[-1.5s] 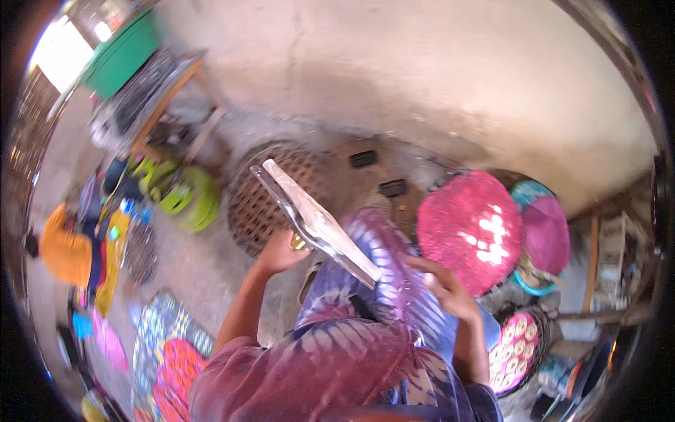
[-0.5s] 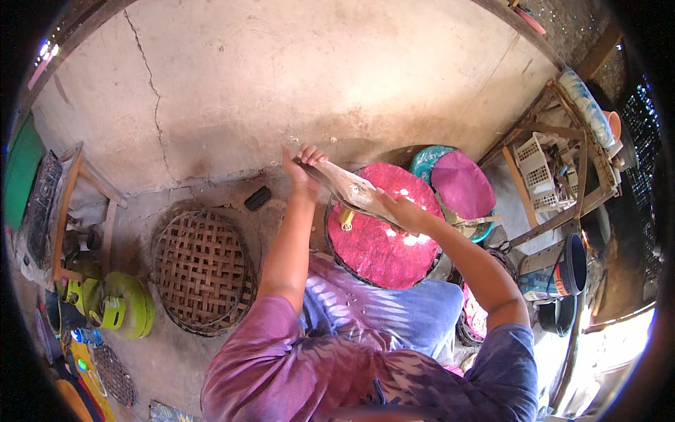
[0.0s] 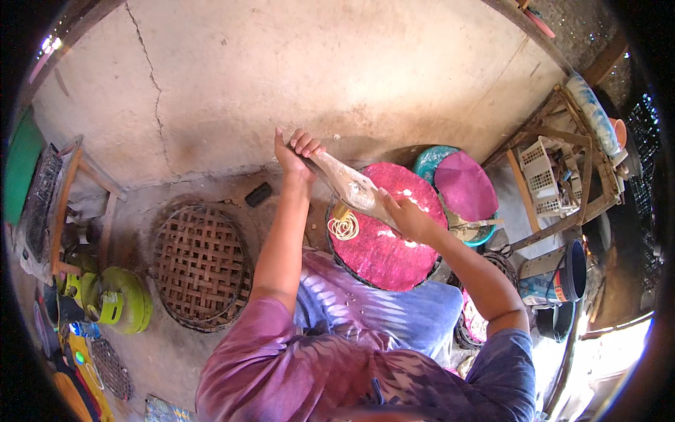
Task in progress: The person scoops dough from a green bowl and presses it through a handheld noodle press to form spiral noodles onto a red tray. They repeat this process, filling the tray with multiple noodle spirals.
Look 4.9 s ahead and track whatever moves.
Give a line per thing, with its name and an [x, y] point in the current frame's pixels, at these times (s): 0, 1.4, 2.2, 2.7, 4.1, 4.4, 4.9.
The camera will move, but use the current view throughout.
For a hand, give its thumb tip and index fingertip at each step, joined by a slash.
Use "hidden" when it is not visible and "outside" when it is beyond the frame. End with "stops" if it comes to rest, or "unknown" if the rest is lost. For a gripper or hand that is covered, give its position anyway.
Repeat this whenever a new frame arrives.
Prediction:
metal noodle press with brass cylinder: [345, 202] [359, 203] [393, 201] [394, 215] [388, 193] [403, 131] [371, 157]
wooden press plunger: [356, 190] [376, 198] [411, 202] [413, 213] [501, 223] [455, 169] [412, 191]
left hand: [277, 128]/[293, 146] [346, 194]/[348, 194] [347, 226]/[349, 203] [315, 280]/[309, 255] [418, 208]/[419, 192] [412, 137]/[418, 134] [386, 164]/[381, 152]
right hand: [389, 224]/[381, 197] [402, 213]/[396, 229] [431, 222]/[418, 238] [435, 239]/[422, 252] [558, 216]/[550, 213] [460, 199]/[445, 198] [490, 203]/[494, 207]

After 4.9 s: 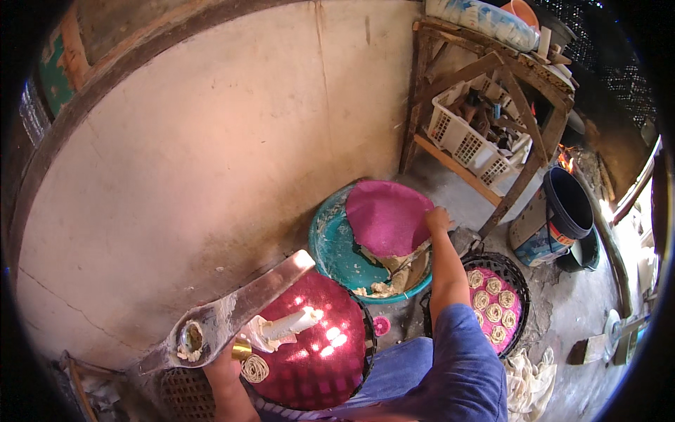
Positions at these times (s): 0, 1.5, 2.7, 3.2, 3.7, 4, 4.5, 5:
metal noodle press with brass cylinder: [200, 334] [193, 336] [194, 326] [139, 347] [239, 298] [222, 328] [178, 364] [206, 375]
wooden press plunger: [270, 330] [271, 330] [273, 328] [204, 339] [190, 347] [176, 372] [173, 416] [173, 407]
pink cloth cover: [388, 217] [429, 257] stops
dough-covered spoon: [412, 256] [377, 273] [357, 268] [360, 257] [335, 263] [266, 357] [249, 394] outside
left hand: [219, 330]/[211, 317] [213, 332]/[218, 331] [224, 318]/[214, 314] [167, 331]/[142, 317] [250, 302]/[242, 287] [240, 334]/[228, 315] [189, 364]/[180, 355] [217, 380]/[203, 369]
right hand: [427, 210]/[435, 209] [384, 291]/[391, 287] [365, 277]/[363, 272] [365, 265]/[366, 264] [388, 303]/[377, 284] [367, 374]/[324, 369] [298, 409]/[253, 397] outside/[223, 419]

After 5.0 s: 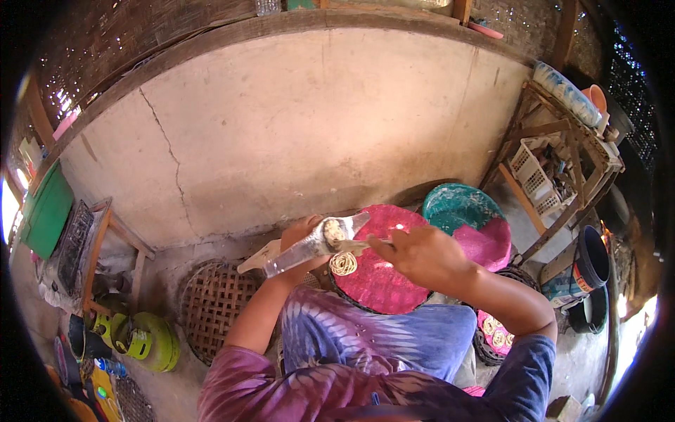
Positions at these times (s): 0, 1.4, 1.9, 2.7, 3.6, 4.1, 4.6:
metal noodle press with brass cylinder: [328, 234] [351, 192] [251, 205] [365, 286] [389, 262] [369, 258] [368, 264]
wooden press plunger: [262, 257] [293, 235] [323, 253] [417, 266] [430, 236] [385, 241] [384, 246]
dough-covered spoon: [361, 245] [387, 222] [445, 237] [456, 258] stops
left hand: [335, 242]/[331, 227] [360, 195]/[353, 187] [275, 217]/[272, 190] [388, 305]/[390, 288] [345, 156]/[400, 160] [319, 197]/[337, 196] [318, 196]/[337, 198]
right hand: [398, 254]/[375, 236] [414, 255]/[409, 236] [445, 251]/[444, 247] [412, 309]/[430, 245] [472, 262]/[413, 291] [414, 259]/[404, 272] [414, 269]/[404, 284]

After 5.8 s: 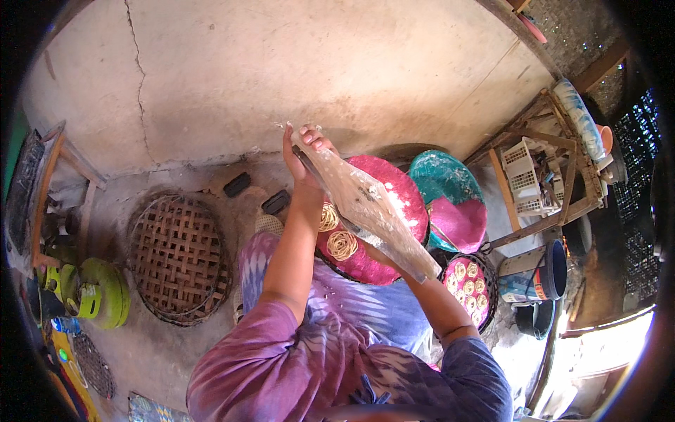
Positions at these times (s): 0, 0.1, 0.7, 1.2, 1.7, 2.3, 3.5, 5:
metal noodle press with brass cylinder: [353, 227] [357, 232] [387, 244] [395, 250] [396, 252] [392, 232] [423, 247] [381, 212]
wooden press plunger: [367, 205] [370, 206] [404, 230] [410, 236] [405, 233] [407, 220] [433, 232] [393, 198]
left hand: [288, 126]/[297, 136] [283, 123]/[301, 134] [345, 153]/[364, 166] [352, 158]/[368, 173] [348, 163]/[356, 175] [336, 127]/[368, 149] [385, 157]/[395, 172] [333, 131]/[346, 144]
right hand: [360, 234]/[351, 217] [394, 212]/[367, 226] [434, 249]/[411, 265] [440, 257]/[424, 276] [430, 242]/[395, 249] [443, 237]/[412, 251] [472, 240]/[438, 253] [417, 211]/[414, 242]

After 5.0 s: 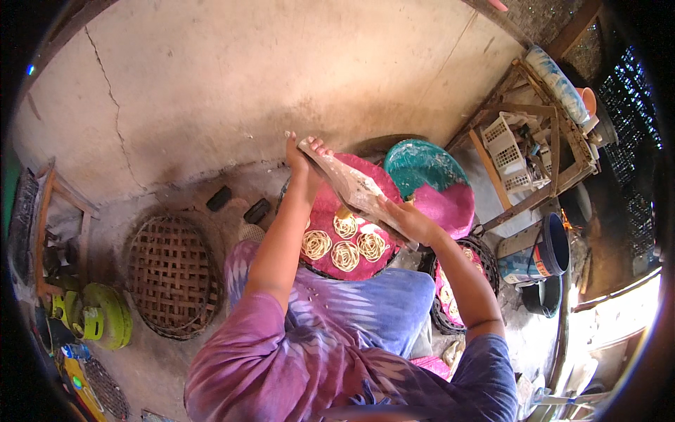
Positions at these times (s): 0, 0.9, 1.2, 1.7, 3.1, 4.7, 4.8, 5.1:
metal noodle press with brass cylinder: [349, 206] [351, 209] [344, 200] [328, 191] [307, 179] [231, 255] stops
wooden press plunger: [359, 190] [353, 189] [349, 182] [334, 174] [310, 163] [243, 251] stops
left hand: [294, 134]/[308, 144] [286, 138]/[292, 151] [279, 121]/[290, 137] [266, 130]/[278, 135] [223, 124]/[240, 136] [209, 194]/[231, 227] [209, 194]/[231, 227] [196, 198]/[223, 228]
right hand: [383, 200]/[387, 232] [363, 225]/[356, 216] [387, 178]/[363, 202] [352, 175]/[362, 194] [335, 205]/[329, 198] [323, 263]/[327, 259] [323, 262]/[327, 258] [334, 265]/[331, 255]

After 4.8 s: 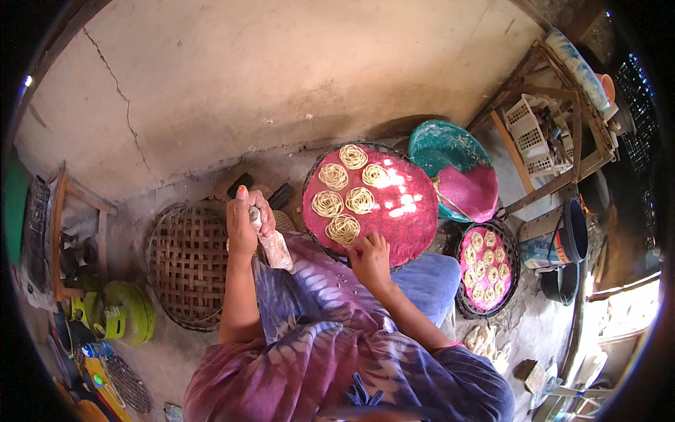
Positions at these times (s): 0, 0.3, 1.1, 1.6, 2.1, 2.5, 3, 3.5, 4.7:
metal noodle press with brass cylinder: [259, 248] [256, 248] [294, 265] [415, 230] [352, 174] [334, 97] [315, 117] [315, 123] [320, 131]
wooden press plunger: [272, 243] [269, 243] [355, 284] [426, 309] [486, 199] [420, 129] [343, 141] [340, 143] [336, 154]
dough-covered spoon: [450, 204] [450, 204] [450, 204] [450, 204] [447, 188] [444, 176] [431, 176] [417, 176] [416, 168]
left hand: [234, 186]/[259, 218] [221, 192]/[251, 221] [385, 309]/[398, 291] [419, 289]/[427, 277] [382, 189]/[384, 171] [368, 99]/[366, 91] [324, 125]/[320, 103] [319, 130]/[321, 93] [324, 138]/[324, 112]
right hand: [352, 248]/[356, 243] [363, 251]/[360, 241] [401, 282]/[397, 243] [413, 290]/[413, 271] [538, 172]/[545, 167] [451, 177]/[449, 178] [443, 191]/[441, 192] [422, 183]/[419, 185] [421, 178]/[421, 178]

